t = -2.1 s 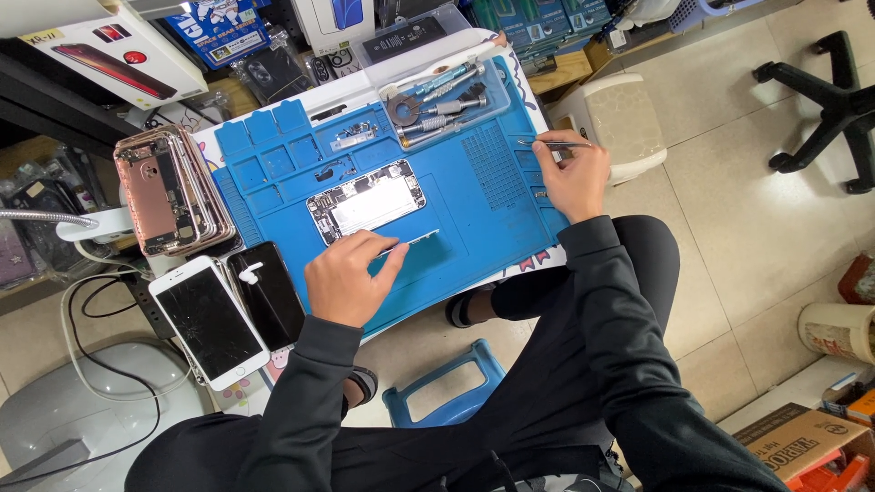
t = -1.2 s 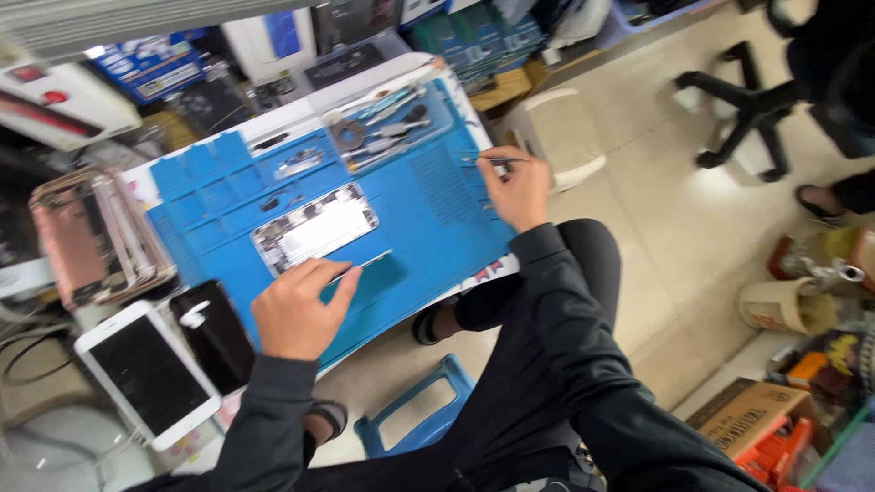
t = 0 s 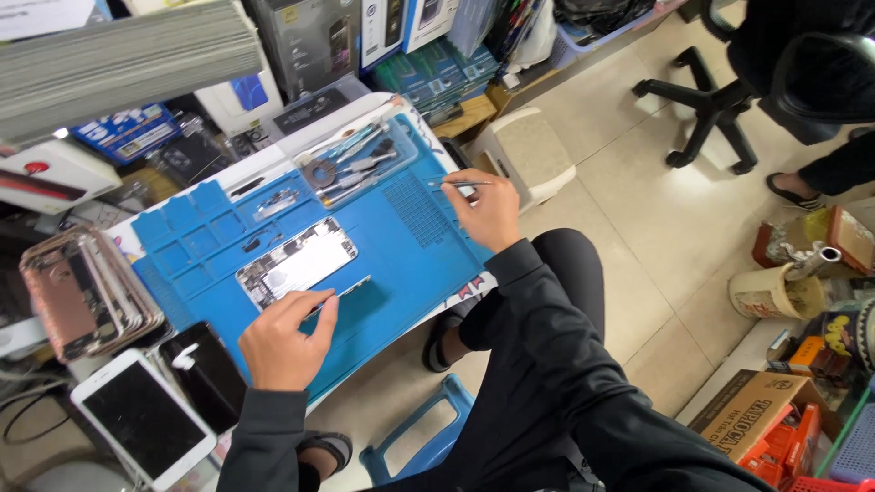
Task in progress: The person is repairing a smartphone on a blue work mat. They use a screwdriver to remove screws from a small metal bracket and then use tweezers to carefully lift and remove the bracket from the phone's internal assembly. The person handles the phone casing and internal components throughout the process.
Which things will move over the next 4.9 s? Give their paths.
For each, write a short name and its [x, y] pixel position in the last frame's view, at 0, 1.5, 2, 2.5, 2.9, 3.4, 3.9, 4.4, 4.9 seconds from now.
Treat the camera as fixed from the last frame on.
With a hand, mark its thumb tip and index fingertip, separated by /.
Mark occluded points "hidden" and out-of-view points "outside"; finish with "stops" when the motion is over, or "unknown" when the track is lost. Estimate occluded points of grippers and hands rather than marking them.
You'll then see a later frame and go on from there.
narrow phone logic board: [342, 294] [325, 302] stops
metal tweezers: [463, 183] [380, 281] [381, 276] [384, 271] [380, 275] stops
right hand: [447, 185]/[443, 182] [354, 293]/[347, 291] [354, 291]/[352, 288] [355, 284]/[352, 284] [351, 289]/[347, 289] [349, 289]/[345, 290] stops

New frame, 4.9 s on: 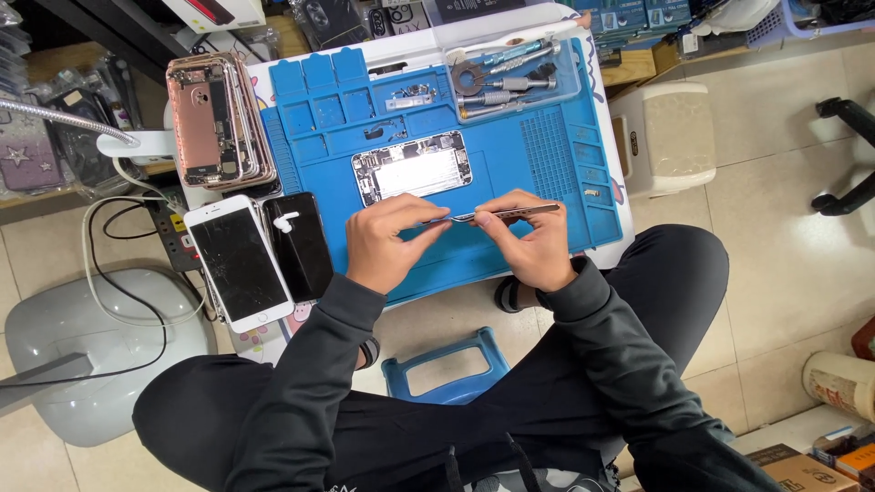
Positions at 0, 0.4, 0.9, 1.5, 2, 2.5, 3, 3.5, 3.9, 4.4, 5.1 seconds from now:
metal tweezers: [511, 212] [509, 209] [537, 202] [576, 189] [586, 202] [582, 189] [586, 169] [562, 179] [581, 196] [566, 203] [566, 176]
left hand: [442, 219]/[452, 212] [446, 216]/[455, 213] [448, 220]/[451, 205] [447, 219]/[449, 211] [446, 216]/[448, 209] [443, 214]/[447, 206] [448, 212]/[454, 206] [450, 219]/[453, 208] [440, 222]/[444, 213] [432, 211]/[435, 206] [441, 208]/[441, 205]
right hand: [475, 211]/[470, 213] [478, 209]/[473, 213] [505, 199]/[498, 202] [545, 184]/[539, 184] [553, 195]/[549, 198] [553, 178]/[544, 181] [556, 153]/[553, 161] [538, 178]/[531, 169] [558, 194]/[548, 185] [541, 201]/[533, 195] [533, 178]/[527, 171]

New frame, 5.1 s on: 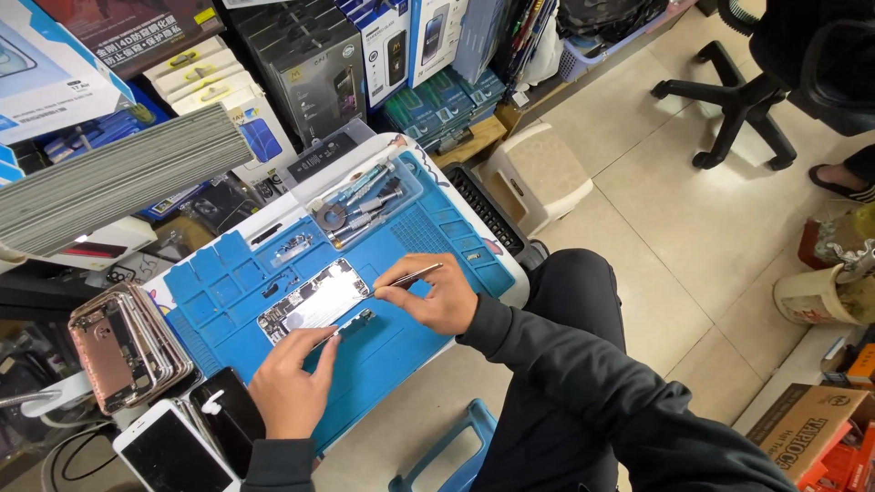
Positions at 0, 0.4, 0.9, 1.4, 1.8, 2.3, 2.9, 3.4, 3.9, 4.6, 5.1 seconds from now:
narrow phone logic board: [342, 329] [329, 318] [324, 338] [325, 339] [327, 338] [328, 338] [327, 339] [327, 338] [328, 339] [330, 337] [333, 332]
metal tweezers: [406, 277] [411, 281] [378, 314] [376, 318] [378, 317] [375, 318] [377, 317] [378, 313] [378, 313] [391, 280] [408, 305]
left hand: [336, 336]/[336, 333] [320, 325]/[324, 319] [320, 339]/[319, 336] [322, 340]/[321, 338] [324, 341]/[321, 339] stops
right hand: [380, 291]/[373, 287] [366, 300]/[366, 298] [337, 335]/[338, 336] [339, 333]/[336, 338] [343, 333]/[339, 339] [340, 333]/[339, 340] [342, 332]/[338, 336] [341, 328]/[339, 333] [339, 329]/[339, 334] [350, 301]/[352, 302] [404, 299]/[391, 302]

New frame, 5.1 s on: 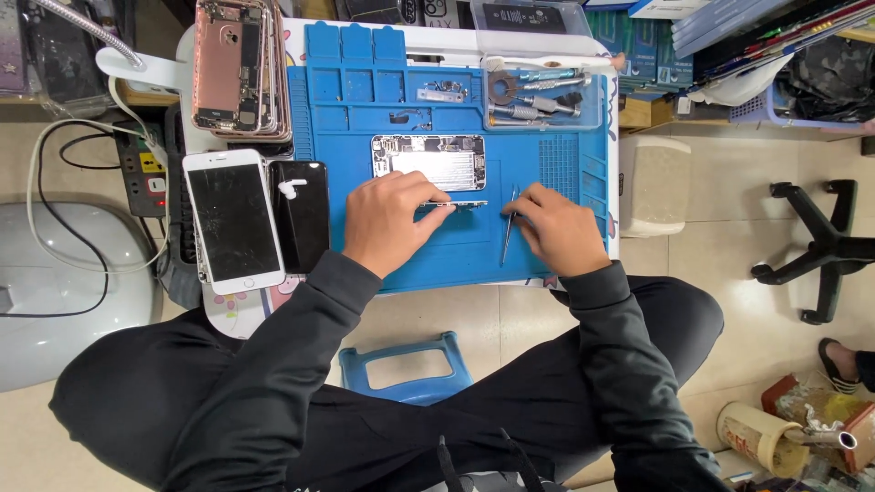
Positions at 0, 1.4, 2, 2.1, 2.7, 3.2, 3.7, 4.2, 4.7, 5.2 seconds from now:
narrow phone logic board: [454, 204] [457, 208] [456, 209] [457, 210] [468, 217] [464, 225] [465, 222] [467, 214] stops
metal tweezers: [509, 225] [489, 229] stops
silver precision screwdriver: [545, 104] [561, 161] [552, 149] [550, 151] [566, 139] [589, 170] [598, 166] [581, 154] [574, 165] [574, 156]
left hand: [446, 207]/[444, 202] [450, 210]/[448, 209] [448, 211]/[448, 208] [448, 212]/[448, 209] [464, 221]/[458, 215] [461, 231]/[456, 222] [459, 227]/[455, 219] stops
right hand: [521, 219]/[510, 214] [564, 163]/[560, 154] [537, 154]/[532, 150] [532, 156]/[529, 141] [544, 151]/[550, 119] [556, 176]/[617, 144] [584, 166]/[636, 128] [559, 157]/[617, 115] [557, 169]/[600, 120] [552, 161]/[588, 119]

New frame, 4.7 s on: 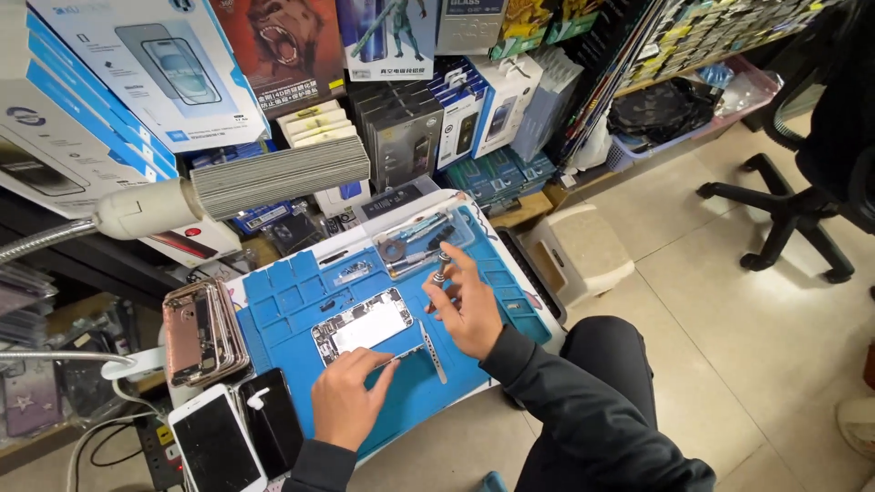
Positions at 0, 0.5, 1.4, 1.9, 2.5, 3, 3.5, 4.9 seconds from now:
silver precision screwdriver: [437, 283] [436, 277] [437, 278] [447, 278] [464, 265] [455, 280] [449, 292] [457, 286]
right hand: [430, 291]/[442, 246] [427, 286]/[433, 250] [429, 283]/[432, 249] [449, 263]/[445, 240] [465, 251]/[458, 246] [449, 272]/[452, 252] [440, 287]/[446, 264] [451, 285]/[455, 253]

